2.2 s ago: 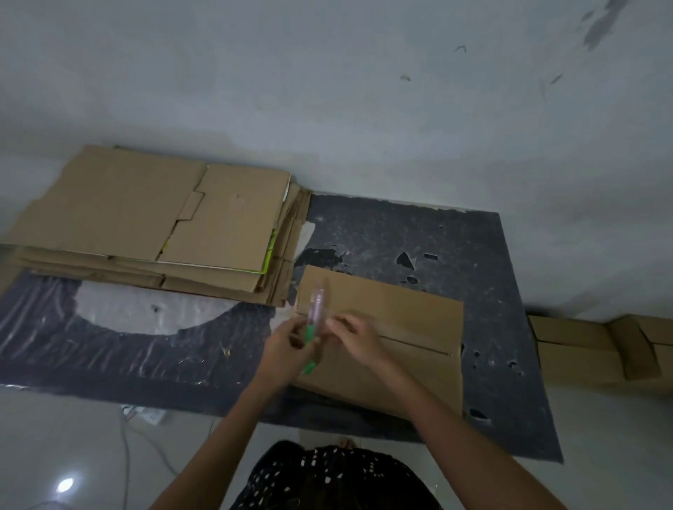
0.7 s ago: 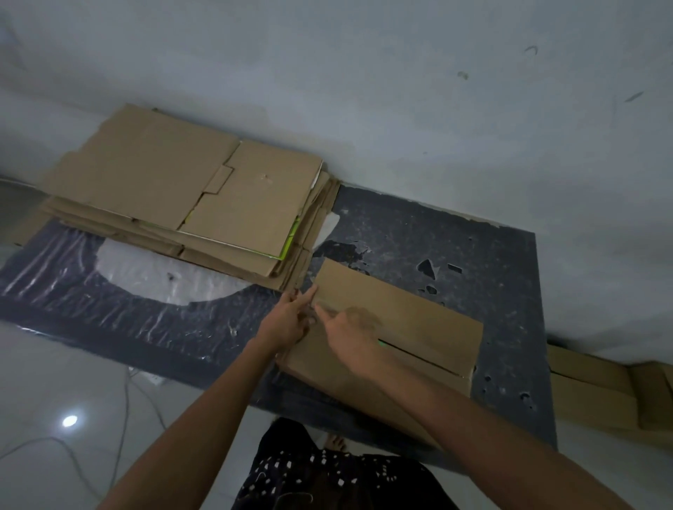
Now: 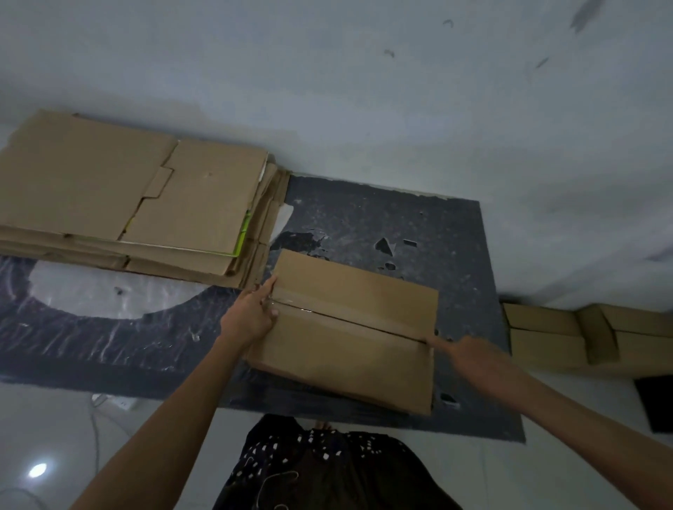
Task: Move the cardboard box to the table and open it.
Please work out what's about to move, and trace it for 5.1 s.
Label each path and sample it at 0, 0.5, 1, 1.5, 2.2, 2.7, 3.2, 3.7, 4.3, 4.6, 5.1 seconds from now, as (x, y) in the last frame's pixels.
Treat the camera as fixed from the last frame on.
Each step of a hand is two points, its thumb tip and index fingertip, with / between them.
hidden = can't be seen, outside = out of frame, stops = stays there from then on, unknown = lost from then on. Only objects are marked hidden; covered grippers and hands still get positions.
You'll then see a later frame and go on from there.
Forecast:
green utility knife: (447, 348) (453, 352) (450, 370) (444, 371) (443, 370) (469, 367) (440, 328) (448, 327) (456, 344) (455, 348) (447, 351)
left hand: (276, 309)/(272, 272) (371, 325)/(388, 281) (399, 339)/(420, 287) (394, 343)/(417, 288) (395, 341)/(418, 287) (394, 336)/(419, 290) (407, 324)/(415, 292) (409, 355)/(392, 340) (411, 355)/(395, 344) (410, 353)/(395, 344) (403, 351)/(390, 347)
right hand: (448, 346)/(425, 324) (455, 352)/(425, 336) (449, 372)/(439, 352) (453, 368)/(440, 350) (448, 366)/(437, 351) (469, 373)/(462, 358) (418, 331)/(434, 329) (424, 328)/(443, 318) (456, 335)/(443, 329) (459, 344)/(446, 337) (449, 349)/(438, 342)

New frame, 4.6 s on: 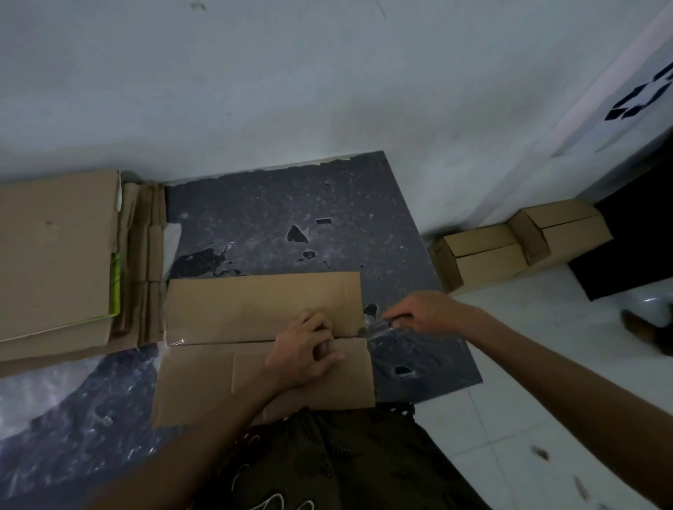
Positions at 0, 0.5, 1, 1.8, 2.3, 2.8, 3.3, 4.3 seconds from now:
brown cardboard box with white printed interior: (263, 345) (259, 342) (262, 341) (259, 337) (258, 337) (257, 342) (262, 342) (246, 349)
green utility knife: (391, 324) (387, 327) (387, 326) (381, 327) (396, 328) (263, 331) (111, 352) (37, 354)
left hand: (344, 351)/(330, 344) (337, 351)/(325, 350) (350, 343)/(333, 341) (340, 341)/(330, 347) (339, 343)/(329, 339) (273, 312)/(280, 315) (150, 342)/(159, 341) (119, 357)/(131, 331)
right hand: (393, 319)/(381, 315) (385, 327)/(374, 321) (399, 325)/(373, 316) (387, 329)/(368, 320) (401, 330)/(390, 327) (279, 326)/(269, 315) (212, 333)/(183, 271) (203, 349)/(174, 278)

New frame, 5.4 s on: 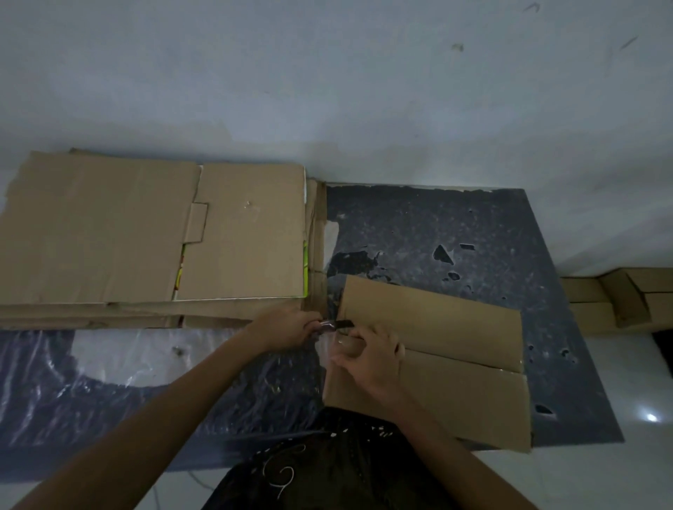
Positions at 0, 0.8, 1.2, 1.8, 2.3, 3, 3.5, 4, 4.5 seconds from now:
brown cardboard box with white printed interior: (429, 358) (428, 358) (427, 355) (434, 362) (466, 402) (472, 365) (464, 375) (453, 364) (486, 292)
green utility knife: (313, 327) (309, 335) (312, 343) (257, 401) (385, 460) stops
left hand: (320, 320)/(314, 327) (316, 326)/(311, 337) (326, 337)/(323, 344) (273, 396)/(265, 384) (370, 301)/(364, 313) (398, 282)/(395, 262) (415, 291)/(383, 270) (426, 341)/(353, 301) (428, 344)/(419, 321)
right hand: (330, 352)/(347, 334) (345, 368)/(360, 343) (347, 370)/(360, 350) (362, 364)/(362, 349) (451, 405)/(448, 393) (530, 424)/(533, 421) (528, 460)/(525, 411) (480, 345)/(523, 302) (558, 328)/(553, 320)

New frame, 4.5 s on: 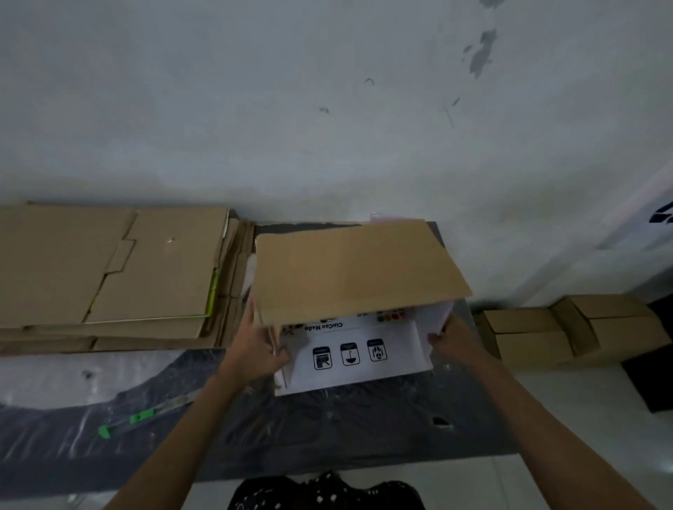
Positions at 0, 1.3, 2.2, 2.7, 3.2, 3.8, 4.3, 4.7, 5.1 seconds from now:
brown cardboard box with white printed interior: (355, 300) (371, 291) (335, 268) (332, 278) (349, 283) (378, 278) (372, 283) (369, 280) (355, 297)
left hand: (295, 346)/(293, 328) (300, 296)/(303, 267) (301, 362)/(309, 352) (343, 408)/(358, 400) (226, 274)/(229, 255) (255, 296)/(262, 285) (231, 287)/(230, 289) (365, 332)/(373, 302) (306, 379)/(318, 367)
right hand: (432, 333)/(425, 326) (339, 349)/(314, 304) (361, 335)/(332, 301) (329, 346)/(360, 287) (397, 351)/(389, 290) (384, 316)/(381, 267) (377, 356)/(374, 285) (387, 307)/(368, 285) (377, 318)/(365, 282)

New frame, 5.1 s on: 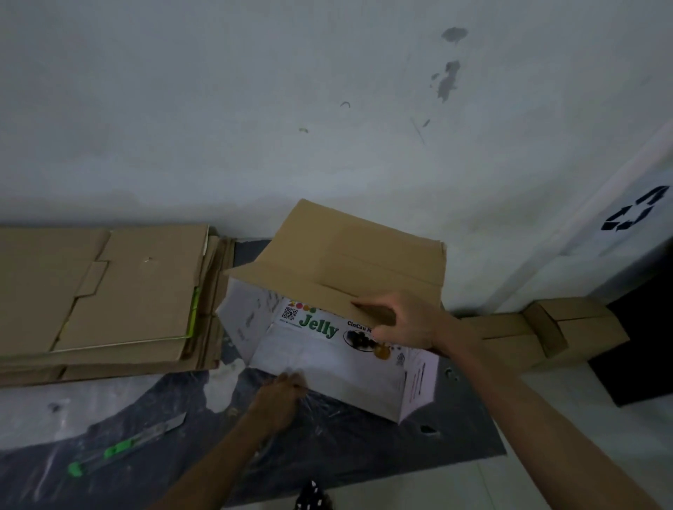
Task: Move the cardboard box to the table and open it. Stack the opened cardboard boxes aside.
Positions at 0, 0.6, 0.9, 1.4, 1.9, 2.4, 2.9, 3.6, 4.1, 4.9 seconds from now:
brown cardboard box with white printed interior: (339, 310) (301, 311) (308, 331) (300, 335) (152, 278) (125, 301) (139, 276) stops
left hand: (293, 396)/(305, 384) (183, 282)/(176, 286) (184, 331)/(158, 321) (159, 316)/(150, 311) outside outside outside outside outside outside
right hand: (364, 330)/(350, 295) (258, 370)/(255, 330) (267, 372)/(271, 351) (388, 356)/(398, 363) (246, 264)/(261, 259) (172, 276)/(194, 267) outside outside outside outside

